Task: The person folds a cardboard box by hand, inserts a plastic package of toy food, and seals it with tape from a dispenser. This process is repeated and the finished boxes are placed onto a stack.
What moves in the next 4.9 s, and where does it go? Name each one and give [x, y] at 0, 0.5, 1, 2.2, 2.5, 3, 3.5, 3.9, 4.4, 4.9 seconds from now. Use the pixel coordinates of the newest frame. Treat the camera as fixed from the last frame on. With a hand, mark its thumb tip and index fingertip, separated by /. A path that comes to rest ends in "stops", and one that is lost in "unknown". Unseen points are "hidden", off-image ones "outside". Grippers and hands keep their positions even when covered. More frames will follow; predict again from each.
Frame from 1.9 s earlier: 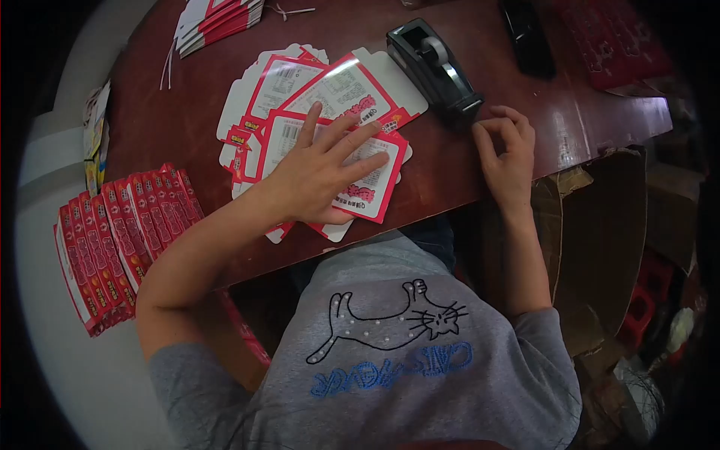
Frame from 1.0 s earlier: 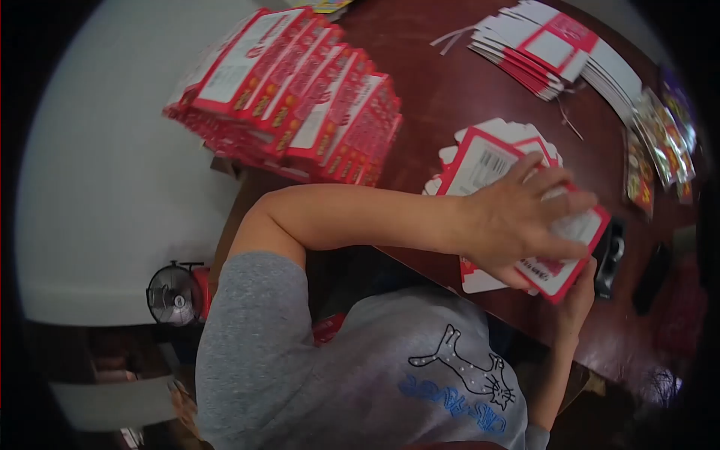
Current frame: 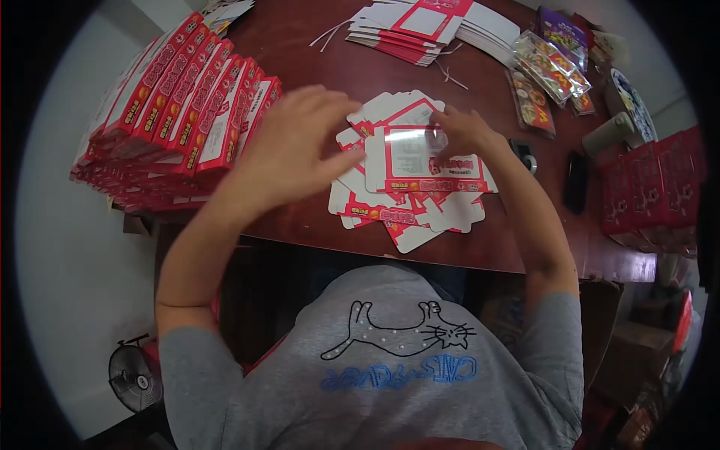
red and white cardboard box: [428, 157] [418, 170] [411, 216] [428, 216] [423, 219] [408, 224] [402, 225] [402, 226] [389, 173] [393, 179]
clear plastic toy food package: [551, 65] [551, 65] [551, 65] [551, 65] [551, 65] [551, 65] [551, 65] [551, 65] [551, 64] [474, 62]
left hand: [354, 152]/[353, 105] [384, 204]/[385, 153] [385, 241]/[410, 194] [403, 231]/[411, 225] [392, 213]/[378, 173] [389, 195]/[387, 163] [383, 159]/[380, 156] [385, 172]/[383, 169] [371, 208]/[366, 170] [380, 209]/[423, 163]
right hand: [441, 162]/[438, 118] [436, 182]/[441, 145] [469, 229]/[467, 214] [454, 193]/[468, 170] [452, 187]/[467, 157] [439, 187]/[435, 168] [426, 170]/[431, 167] [437, 188]/[431, 174] [554, 94]/[553, 74] [520, 95]/[523, 65]

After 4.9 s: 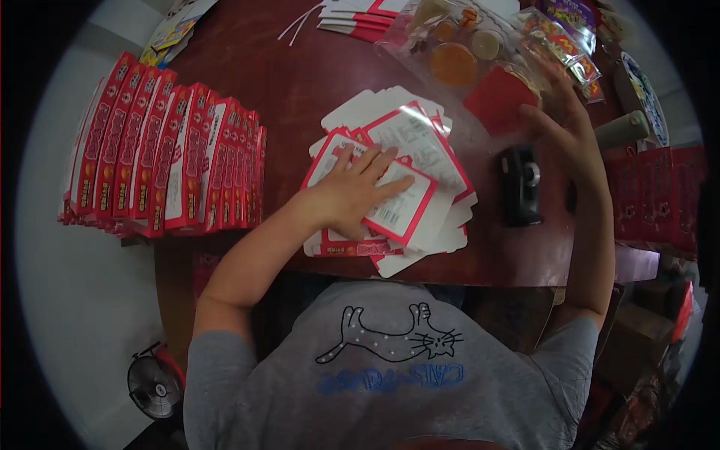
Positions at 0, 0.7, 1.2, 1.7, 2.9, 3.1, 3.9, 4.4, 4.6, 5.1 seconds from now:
red and white cardboard box: [377, 191] [349, 212] [372, 206] [366, 259] [377, 309] [390, 323] [416, 200] [418, 208] [404, 218] [402, 219]
clear plastic toy food package: [467, 62] [466, 228] [433, 184] hidden hidden hidden hidden hidden hidden hidden
left hand: [361, 234]/[407, 180] [362, 254]/[363, 170] [392, 254]/[369, 166] [350, 247]/[325, 186] [353, 302]/[335, 283] [379, 325]/[365, 302] [409, 238]/[430, 182] [416, 240]/[444, 203] [406, 252]/[442, 227] [398, 254]/[449, 233]
right hand: [526, 108]/[531, 64] [519, 237]/[496, 190] [458, 215]/[473, 166] [408, 201]/[408, 156] [413, 264]/[405, 237] [434, 286]/[425, 263] [537, 213]/[533, 210] [525, 233]/[526, 234] [506, 244]/[504, 237] [462, 233]/[469, 221]

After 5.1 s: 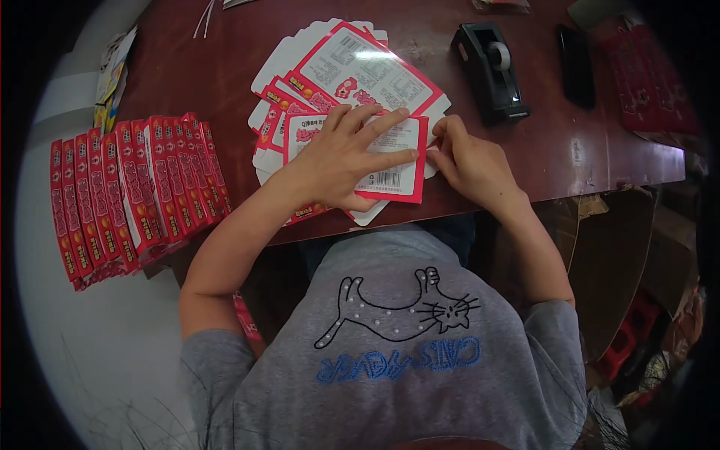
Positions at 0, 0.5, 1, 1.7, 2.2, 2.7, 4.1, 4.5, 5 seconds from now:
red and white cardboard box: [354, 157] [337, 143] [356, 146] [341, 146] [39, 295] [208, 218] hidden hidden hidden
red and white cardboard box: [362, 73] [362, 73] [362, 73] [362, 73] [365, 78] [370, 62] [378, 137] [363, 162] [403, 167]
left hand: [366, 198]/[415, 157] [324, 178]/[298, 108] [368, 204]/[404, 162] [370, 200]/[409, 173] unknown
right hand: [435, 152]/[439, 136] [518, 102]/[512, 101] [512, 149]/[512, 142] [428, 170]/[441, 152] [373, 137]/[375, 119] [340, 90]/[353, 39] [362, 147]/[367, 112] [368, 147]/[375, 115] [376, 131]/[393, 85]

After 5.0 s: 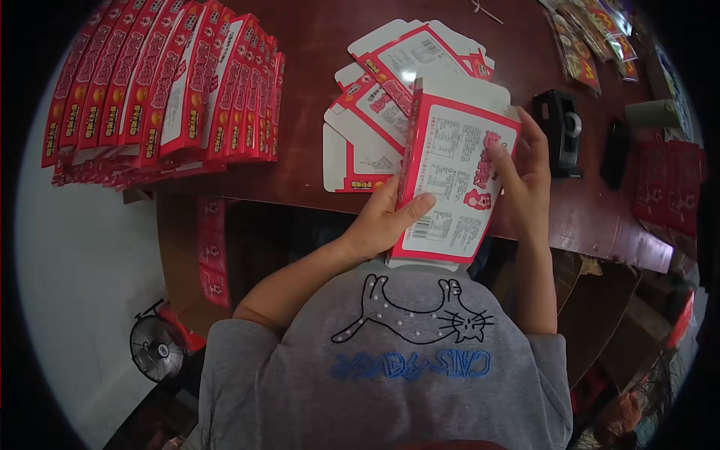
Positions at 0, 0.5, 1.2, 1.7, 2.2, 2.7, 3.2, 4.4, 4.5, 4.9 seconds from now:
red and white cardboard box: [450, 180] [431, 194] [412, 206] [377, 137] [383, 153] [390, 147] [407, 115] [451, 134] [450, 158] [435, 201]
clear plastic toy food package: hidden hidden hidden [613, 12] [595, 3] [556, 2] [573, 4] hidden hidden hidden
left hand: [434, 197]/[437, 177] [401, 140]/[403, 115] [415, 148]/[411, 139] [344, 72]/[342, 71] [352, 71]/[350, 72] [353, 71]/[353, 67] [402, 145]/[481, 125] [488, 203]/[459, 73] [487, 182]/[446, 68] [435, 130]/[431, 110]
right hand: [495, 141]/[515, 113] [489, 159]/[487, 139] [478, 171]/[471, 154] [614, 22]/[638, 44] [605, 18]/[611, 24] [564, 23]/[583, 12] [565, 50]/[554, 14] [524, 202]/[565, 144] [528, 183]/[569, 134] [515, 165]/[515, 138]

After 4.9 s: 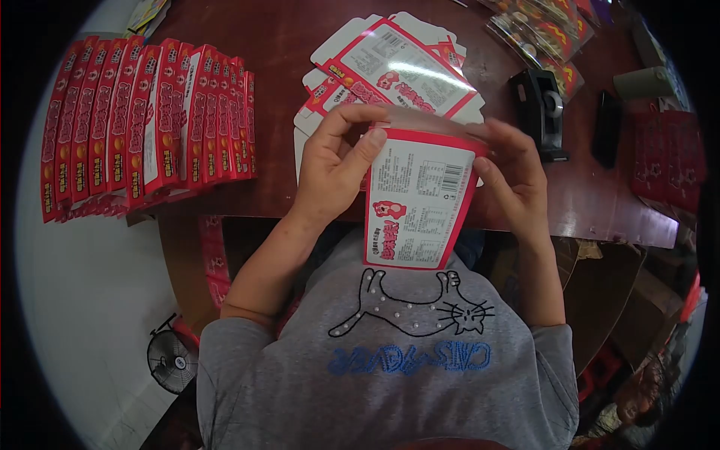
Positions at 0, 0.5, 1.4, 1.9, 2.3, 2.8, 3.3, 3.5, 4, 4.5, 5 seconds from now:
red and white cardboard box: [419, 197] [430, 205] [410, 142] [408, 166] [402, 164] [407, 149] [422, 163] [413, 157] [410, 155] hidden hidden
red and white cardboard box: [399, 70] [399, 70] [399, 70] [399, 70] [399, 70] [399, 70] [399, 70] [399, 70] [399, 70] [371, 22] [374, 17]
left hand: [386, 137]/[381, 116] [415, 148]/[408, 134] [412, 177]/[443, 111] [411, 205]/[464, 164] [410, 205]/[449, 174] [377, 171]/[396, 92] [421, 219]/[479, 186] [418, 209]/[462, 172] [419, 207]/[462, 181] unknown
right hand: [479, 159]/[478, 131] [484, 152]/[479, 148] [562, 171]/[560, 171] [491, 185]/[488, 153] [472, 175]/[479, 157] [559, 150]/[555, 146] [555, 181]/[556, 179] [523, 198]/[522, 187] [474, 183]/[484, 168] [371, 41]/outside [383, 37]/[413, 0]

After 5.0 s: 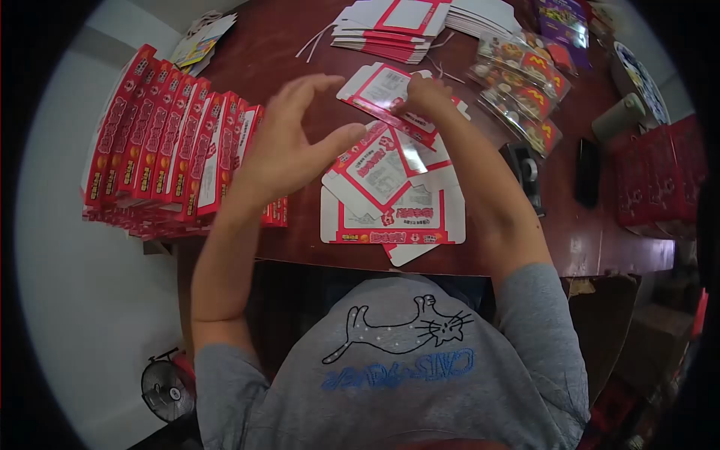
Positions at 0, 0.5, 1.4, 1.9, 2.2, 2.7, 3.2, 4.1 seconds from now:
red and white cardboard box: [388, 96] [425, 118] [407, 133] [419, 173] [421, 208] [421, 228] [412, 244] [386, 243]
left hand: [357, 131]/[334, 79] [402, 160]/[426, 97] [413, 136]/[411, 94] [408, 159]/[420, 144] [415, 173]/[419, 166] [393, 238]/[389, 207] [381, 216]/[379, 177] [350, 189]/[349, 184]
right hand: [395, 115]/[419, 82] [514, 114]/[531, 95] [572, 163]/[609, 147] [457, 184]/[462, 165] [451, 209]/[450, 192] [451, 198]/[455, 172] [447, 202]/[442, 186] [436, 186]/[431, 161]

